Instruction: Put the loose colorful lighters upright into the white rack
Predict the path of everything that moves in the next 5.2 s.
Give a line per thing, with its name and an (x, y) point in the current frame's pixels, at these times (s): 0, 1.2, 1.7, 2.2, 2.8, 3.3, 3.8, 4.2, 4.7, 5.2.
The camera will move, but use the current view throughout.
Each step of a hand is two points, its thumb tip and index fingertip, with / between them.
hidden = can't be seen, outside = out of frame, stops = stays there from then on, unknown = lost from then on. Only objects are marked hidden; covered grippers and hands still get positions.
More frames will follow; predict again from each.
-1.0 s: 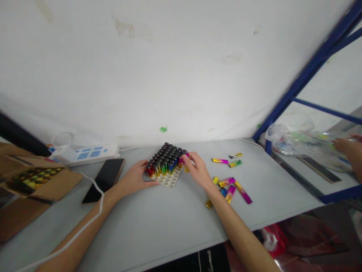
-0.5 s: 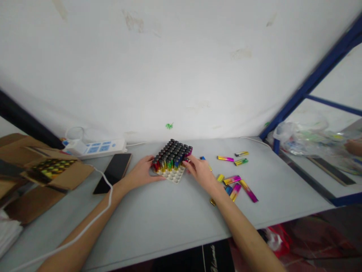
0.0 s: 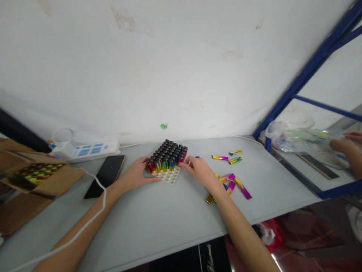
pink and gold lighter: (220, 157) (195, 157) (195, 163) (190, 161) (185, 165) (182, 163) (181, 164) (186, 162) stops
right hand: (183, 162)/(186, 164) (196, 146)/(193, 153) (187, 158)/(193, 171) (184, 160)/(187, 165) (178, 165)/(181, 168) (175, 166)/(180, 167) (174, 168)/(180, 167) (182, 159)/(182, 158) (182, 159)/(179, 152) (180, 162)/(178, 155)

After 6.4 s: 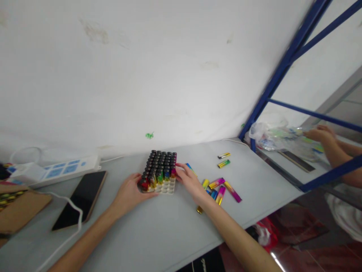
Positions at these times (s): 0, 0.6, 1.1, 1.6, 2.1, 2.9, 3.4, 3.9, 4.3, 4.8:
silver and gold lighter: (224, 156) (224, 156) (224, 156) (224, 156) (224, 157) (192, 160) (174, 168) (176, 169) (168, 175) (157, 185)
right hand: (175, 167)/(172, 165) (173, 169)/(173, 165) (171, 172)/(172, 162) (171, 166)/(173, 159) (210, 156)/(206, 154) (190, 157)/(188, 152) (168, 163)/(176, 177) (169, 166)/(174, 174) (163, 174)/(166, 177) (155, 186)/(157, 188)

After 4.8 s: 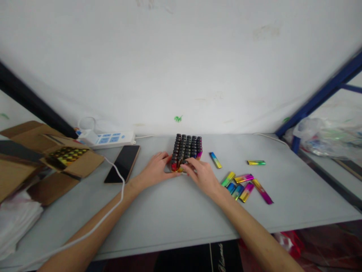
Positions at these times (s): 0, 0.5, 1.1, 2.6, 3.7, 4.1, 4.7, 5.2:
green and gold lighter: (228, 180) (228, 180) (228, 180) (228, 181) (205, 157) (203, 156) (189, 163) (187, 162)
right hand: (181, 166)/(182, 168) (181, 164)/(184, 169) (182, 167)/(187, 170) (238, 186)/(227, 178) (193, 151)/(205, 165) (195, 152)/(197, 162) (188, 158)/(190, 163) (184, 165)/(189, 165)

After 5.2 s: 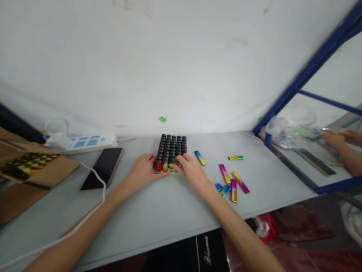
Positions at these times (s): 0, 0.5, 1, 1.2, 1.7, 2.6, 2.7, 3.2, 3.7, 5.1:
blue and gold lighter: (200, 158) (200, 158) (200, 158) (200, 156) (199, 147) (193, 157) (193, 157) (189, 159) (180, 160) (178, 161)
blue and gold lighter: (215, 190) (215, 190) (210, 178) stops
blue and gold lighter: (225, 192) (225, 192) (220, 180) stops
pink and gold lighter: (225, 175) (225, 175) (223, 163) stops
right hand: (170, 166)/(174, 165) (215, 205)/(213, 184) (209, 172)/(210, 162) (200, 156)/(202, 156) (193, 146)/(194, 151) (186, 155)/(189, 164) (184, 154)/(189, 164) (184, 153)/(193, 163) (178, 161)/(181, 163) (221, 172)/(218, 168)

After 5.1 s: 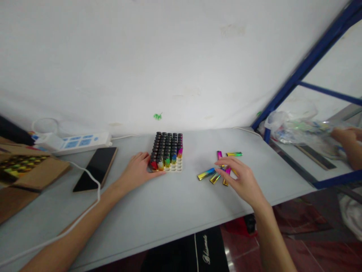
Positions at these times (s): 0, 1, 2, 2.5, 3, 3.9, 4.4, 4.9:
pink and gold lighter: (226, 177) (226, 176) (204, 160) (191, 151) (183, 150) (181, 154) stops
right hand: (217, 169)/(214, 165) (228, 169)/(228, 167) unknown

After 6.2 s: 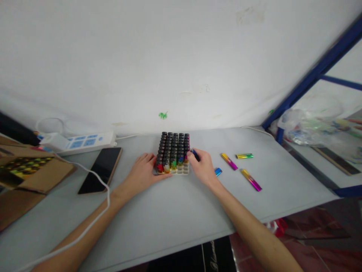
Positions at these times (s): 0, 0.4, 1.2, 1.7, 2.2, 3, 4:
green and gold lighter: (244, 156) (244, 156) (244, 156) (244, 156) (244, 155) (190, 159) (191, 163)
blue and gold lighter: (196, 155) (195, 150) (207, 164) stops
right hand: (187, 152)/(193, 162) (186, 147)/(189, 152) (202, 156)/(208, 159) (225, 156)/(226, 152) (245, 157)/(243, 155) (194, 145)/(191, 148) (189, 152)/(190, 168)

